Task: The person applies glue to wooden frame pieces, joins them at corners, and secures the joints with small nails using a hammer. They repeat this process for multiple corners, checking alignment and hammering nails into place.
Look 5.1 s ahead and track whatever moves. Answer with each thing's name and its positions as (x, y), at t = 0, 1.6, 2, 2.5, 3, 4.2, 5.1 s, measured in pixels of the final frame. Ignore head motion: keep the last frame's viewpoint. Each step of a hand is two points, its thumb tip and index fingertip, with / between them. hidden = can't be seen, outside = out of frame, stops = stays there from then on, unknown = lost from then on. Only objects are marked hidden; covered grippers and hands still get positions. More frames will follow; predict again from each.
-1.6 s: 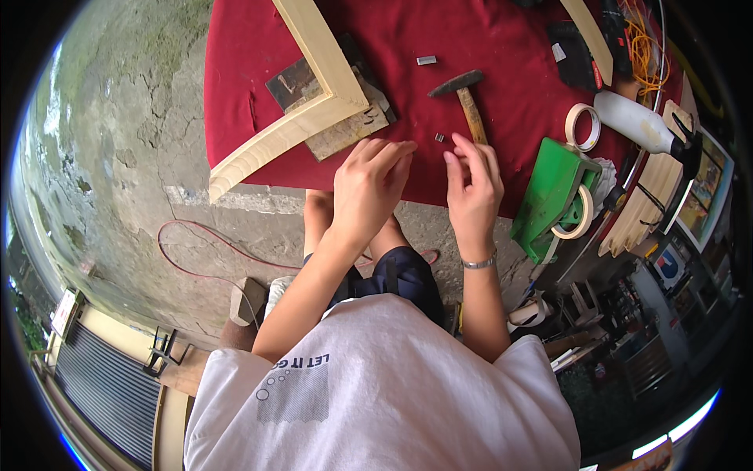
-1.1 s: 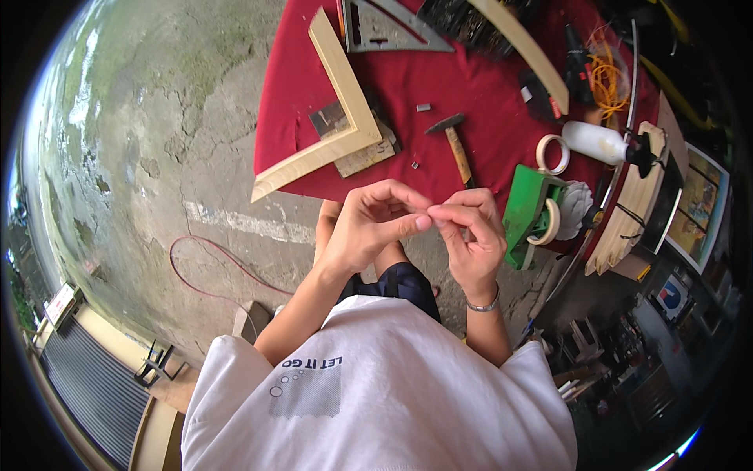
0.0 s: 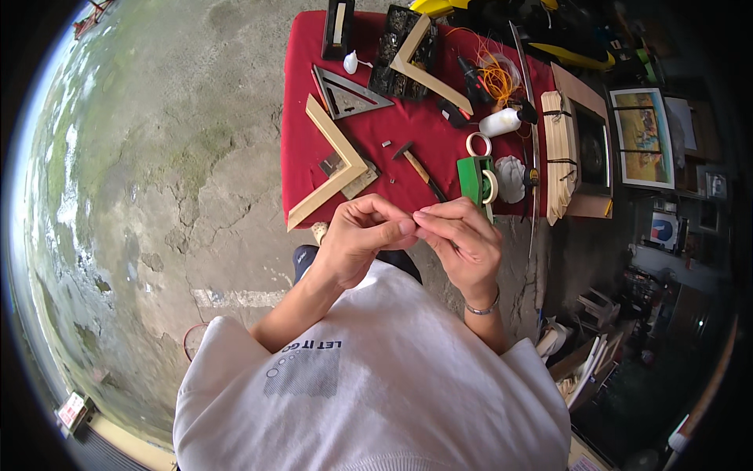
strip of metal frame nails: (386, 144) (397, 165) (412, 166) (420, 165) (425, 162) (421, 174) (414, 185)
left hand: (399, 226)/(399, 219) (390, 169)/(394, 167) (400, 172)/(401, 170) (415, 175)/(410, 174) (421, 174)/(414, 174) (415, 186)/(408, 187) (411, 195)/(405, 198)
right hand: (416, 228)/(418, 215) (399, 168)/(401, 159) (417, 173)/(415, 162) (424, 177)/(421, 165) (429, 176)/(426, 165) (423, 179)/(420, 175) (417, 197)/(415, 189)

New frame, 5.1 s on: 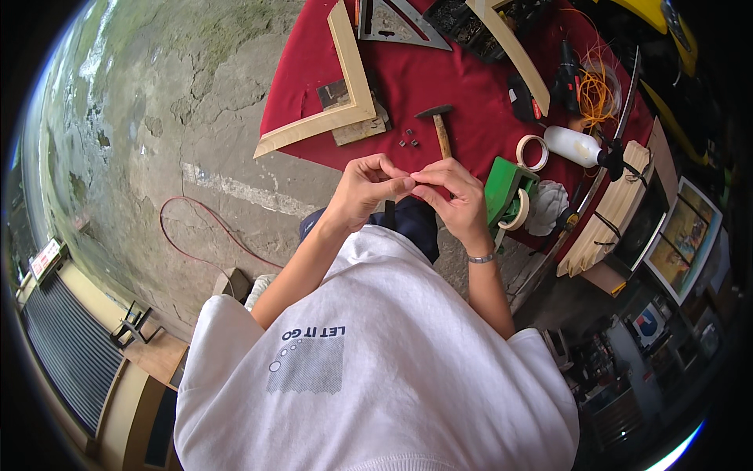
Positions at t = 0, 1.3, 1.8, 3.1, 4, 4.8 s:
strip of metal frame nails: (412, 177) (413, 175) (403, 178) (407, 186) hidden (415, 89)
small metal frame nail: hidden hidden hidden hidden (445, 166) (395, 153)
left hand: (408, 180)/(398, 180) (406, 177)/(397, 175) (402, 178)/(394, 179) (402, 188)/(395, 185) (415, 105)/(419, 94) (392, 156)/(396, 153)
right hand: (414, 188)/(416, 177) (423, 166)/(413, 168) (407, 186)/(408, 177) (411, 193)/(414, 185) (451, 165)/(449, 163) (402, 160)/(399, 150)

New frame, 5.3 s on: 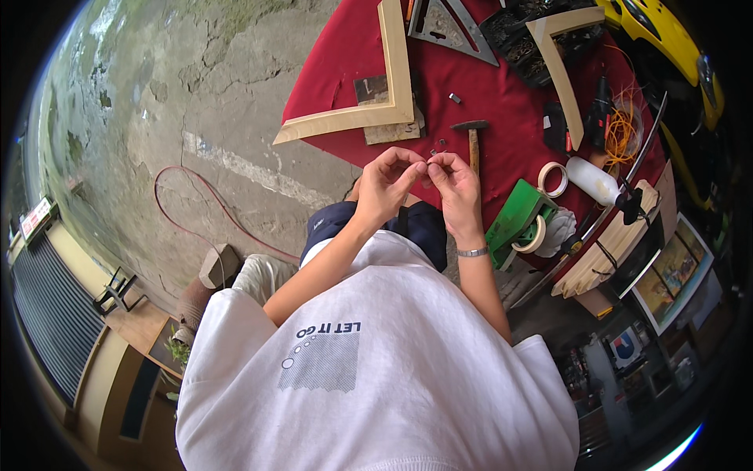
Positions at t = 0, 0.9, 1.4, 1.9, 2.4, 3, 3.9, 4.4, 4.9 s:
wooden-handled hammer: (474, 150) (474, 150) (483, 153) (459, 151) (435, 141) (434, 141) (431, 141) (440, 149) (435, 135)
small metal frame nail: (426, 164) (397, 112) (400, 113) (401, 111) (401, 112) (402, 111) (403, 112) hidden hidden
left hand: (421, 167)/(420, 164) (392, 122)/(392, 115) (397, 121)/(397, 114) (398, 122)/(397, 115) (399, 122)/(397, 113) (399, 122)/(398, 114) (399, 123)/(399, 114) (395, 128)/(395, 115) (391, 130)/(394, 118)
right hand: (431, 165)/(428, 162) (468, 176)/(487, 166) (477, 183)/(482, 186) (455, 187)/(457, 185) (441, 176)/(449, 178) stops

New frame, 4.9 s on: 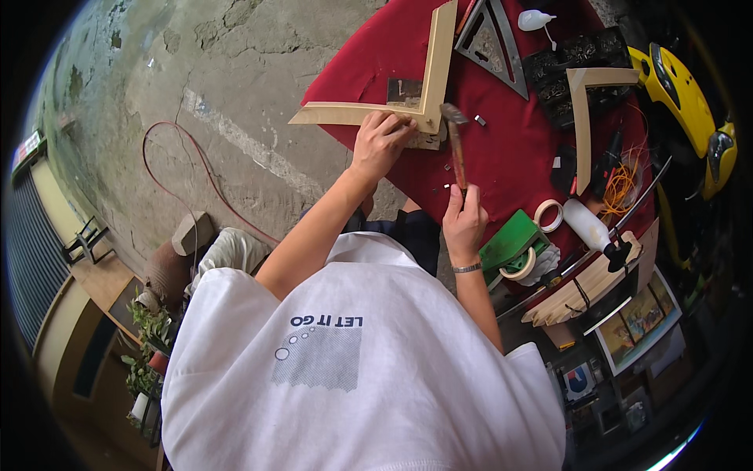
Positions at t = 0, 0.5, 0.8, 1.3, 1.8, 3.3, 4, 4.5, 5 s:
wooden-handled hammer: (456, 151) (439, 160) (450, 157) (510, 166) (511, 168) (511, 168) (502, 174) (471, 170) (446, 161)
left hand: (410, 134)/(416, 123) (411, 134)/(417, 126) (413, 133)/(417, 125) (402, 134)/(434, 120) (426, 156)/(433, 145) (418, 133)/(419, 129) (419, 127)/(420, 124) stops
right hand: (451, 188)/(458, 190) (442, 186)/(450, 190) (451, 185)/(458, 194) (488, 191)/(503, 184) (453, 165)/(457, 163) (482, 177)/(504, 174) (481, 197)/(481, 195) (453, 199)/(456, 195) (447, 195)/(453, 191)

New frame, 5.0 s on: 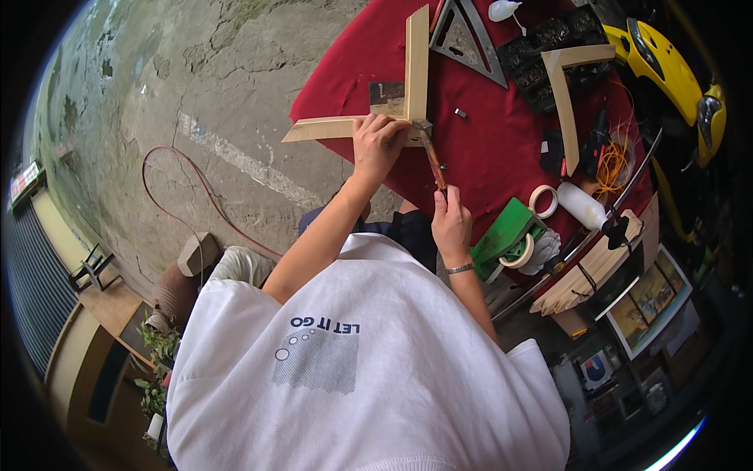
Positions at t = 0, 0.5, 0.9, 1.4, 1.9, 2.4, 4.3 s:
L-shaped wooden frame piece: (414, 126) (414, 126) (414, 127) (417, 126) (414, 123) (415, 125) (388, 150)
wooden-handled hammer: (432, 158) (447, 152) (437, 153) (458, 189) (447, 152) (433, 162) hidden
left hand: (406, 130)/(406, 125) (406, 131)/(404, 126) (401, 140)/(403, 130) (403, 140)/(402, 132) (401, 142)/(403, 134) (401, 141)/(402, 134) (359, 156)/(390, 142)
right hand: (437, 192)/(443, 188) (448, 190)/(453, 185) (442, 190)/(448, 190) (439, 192)/(445, 190) (436, 187)/(444, 189) (433, 191)/(442, 195) (511, 210)/(557, 176)

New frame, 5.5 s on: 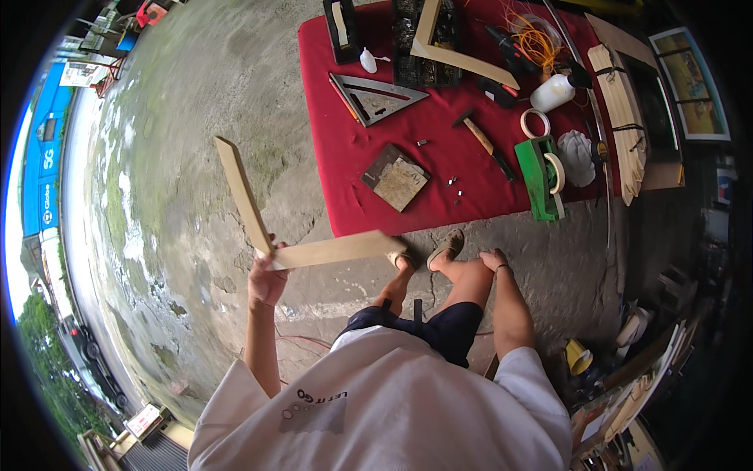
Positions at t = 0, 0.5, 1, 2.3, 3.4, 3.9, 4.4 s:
L-shaped wooden frame piece: (271, 256) (334, 239) (311, 251) (306, 253) (290, 219) (297, 249) (265, 234)
metal triangle square: (372, 100) (372, 100) (372, 100) (372, 102) (354, 91) stops
worn square block: (397, 178) (397, 178) (397, 178) (397, 178) (394, 178) (415, 182) (415, 182)
left hand: (264, 256)/(270, 236) (324, 230)/(334, 222) (301, 241)/(309, 234) (294, 246)/(301, 238) (286, 208)/(299, 202) (287, 236)/(290, 221) (258, 217)/(261, 206)
right hand: (476, 252)/(485, 254) (486, 229)/(490, 228) (455, 191)/(455, 185) (357, 126)/(363, 123) (399, 211)/(399, 163) (435, 132)/(445, 110) (461, 68)/(462, 52)

